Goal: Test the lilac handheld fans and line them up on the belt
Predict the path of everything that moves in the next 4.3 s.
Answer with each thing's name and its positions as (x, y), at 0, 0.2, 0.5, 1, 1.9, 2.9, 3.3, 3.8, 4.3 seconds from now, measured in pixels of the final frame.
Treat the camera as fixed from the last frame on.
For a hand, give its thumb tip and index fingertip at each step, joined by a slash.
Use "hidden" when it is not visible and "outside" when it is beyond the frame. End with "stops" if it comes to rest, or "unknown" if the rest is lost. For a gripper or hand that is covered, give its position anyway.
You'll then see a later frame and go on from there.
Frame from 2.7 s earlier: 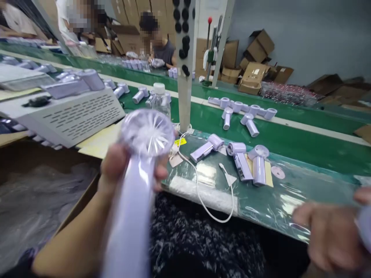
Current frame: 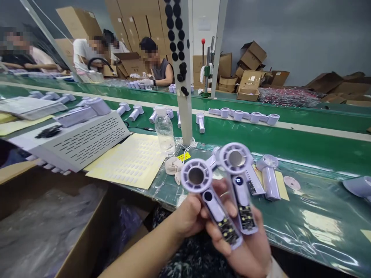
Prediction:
lilac handheld fan: (209, 199) (193, 194) (166, 185) (177, 179) (174, 195) (197, 187) (197, 186) (200, 188) (201, 190)
lilac handheld fan: (239, 184) (214, 186) (180, 162) (195, 169) (192, 177) (237, 194) (232, 191) (234, 191) (232, 195)
white charging cable: (227, 267) (227, 267) (222, 243) (187, 261) (189, 259) (221, 241) stops
right hand: (250, 198)/(232, 219) (229, 202)/(212, 232) (229, 184)/(226, 189) (198, 215)/(200, 234) (207, 207)/(209, 234) (233, 204)/(227, 189) (230, 205)/(225, 192) (228, 203)/(225, 190) (228, 207)/(224, 190)

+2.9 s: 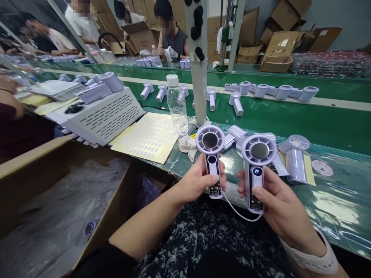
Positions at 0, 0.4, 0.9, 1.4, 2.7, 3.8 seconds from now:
lilac handheld fan: (212, 161) (212, 161) (215, 163) (216, 165) (207, 169) (230, 181)
lilac handheld fan: (257, 171) (251, 168) (252, 169) (250, 172) (255, 175) (268, 188)
left hand: (222, 178)/(221, 162) (221, 179)/(220, 160) (223, 179)/(221, 164) (225, 183)/(222, 166) (212, 176)/(216, 170) (234, 200)/(230, 176)
right hand: (251, 180)/(244, 166) (249, 181)/(242, 169) (245, 179)/(241, 168) (245, 183)/(240, 167) (256, 178)/(243, 171) (280, 189)/(263, 186)

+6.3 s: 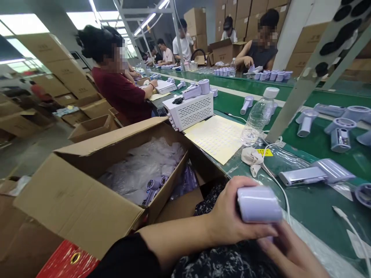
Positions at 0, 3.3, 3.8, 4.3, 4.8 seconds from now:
lilac handheld fan: hidden (316, 225) (362, 249) outside outside
clear plastic bag: hidden hidden (184, 153) (214, 150) (276, 175)
right hand: (265, 238)/(256, 211) (313, 219)/(292, 213) outside/(333, 239) unknown

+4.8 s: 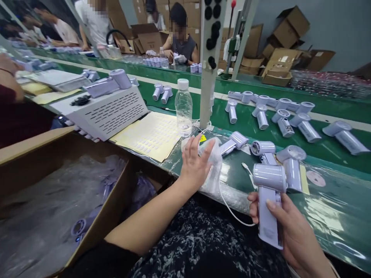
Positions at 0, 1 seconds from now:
lilac handheld fan: (270, 201) (254, 192)
clear plastic bag: (208, 158) (208, 170)
left hand: (210, 165)/(213, 145) (224, 185)/(234, 177)
right hand: (261, 196)/(257, 189) (253, 203)/(252, 187)

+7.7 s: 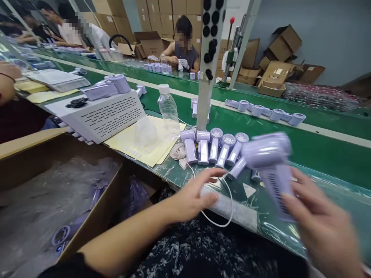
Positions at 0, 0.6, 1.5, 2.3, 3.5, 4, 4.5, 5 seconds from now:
lilac handheld fan: (274, 170) (175, 173) (190, 185) (183, 163) (177, 170) (185, 176) (229, 201) (218, 178)
lilac handheld fan: (246, 159) (191, 162) (215, 183) (204, 155) (200, 160) (204, 164) (242, 168) (257, 191)
white charging cable: (214, 224) (214, 224) hidden (199, 230) (197, 237) (194, 237) (216, 234) (216, 234)
left hand: (218, 191)/(223, 177) (163, 172)/(186, 175) unknown
right hand: (283, 197)/(271, 185) (217, 178)/(214, 185) (219, 193)/(197, 210) (205, 200)/(205, 215) (202, 197)/(202, 219) (207, 194)/(205, 218) (235, 199)/(231, 180) (258, 203)/(248, 190)

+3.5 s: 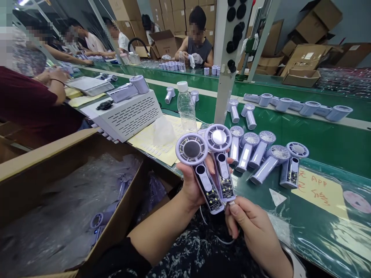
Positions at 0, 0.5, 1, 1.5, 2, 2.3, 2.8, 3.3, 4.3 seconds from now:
lilac handheld fan: (201, 171) (208, 177) (260, 208) (245, 181) (245, 182) (240, 182) (240, 180) (243, 184) (249, 200)
lilac handheld fan: (222, 159) (226, 164) (269, 169) (288, 197) (270, 190) (272, 192) (270, 196) (278, 197) (276, 211)
white charging cable: (219, 239) (216, 239) (241, 240) stops
left hand: (180, 162)/(213, 175) (188, 173)/(220, 181) (242, 196)/(244, 176) (260, 206)/(254, 180) (259, 204)/(253, 189) (253, 197)/(248, 180) (249, 193)/(242, 183) (254, 196)/(245, 185) (274, 223)/(265, 214)
right hand: (227, 200)/(226, 222) (231, 197)/(229, 222) (267, 207)/(259, 183) (297, 214)/(282, 197) (273, 203)/(263, 193) (276, 203)/(264, 193) (269, 202)/(262, 193) (281, 204)/(271, 198) (302, 197)/(274, 211)

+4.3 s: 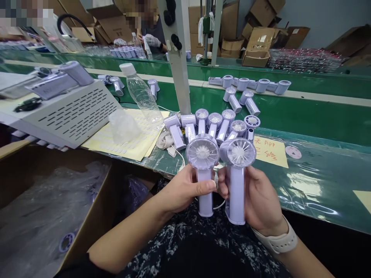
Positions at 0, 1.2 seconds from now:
lilac handheld fan: (204, 171) (224, 180)
lilac handheld fan: (238, 176) (270, 190)
left hand: (220, 183)/(220, 179) (227, 174)/(228, 160)
right hand: (246, 157)/(226, 175) (247, 196)/(258, 166)

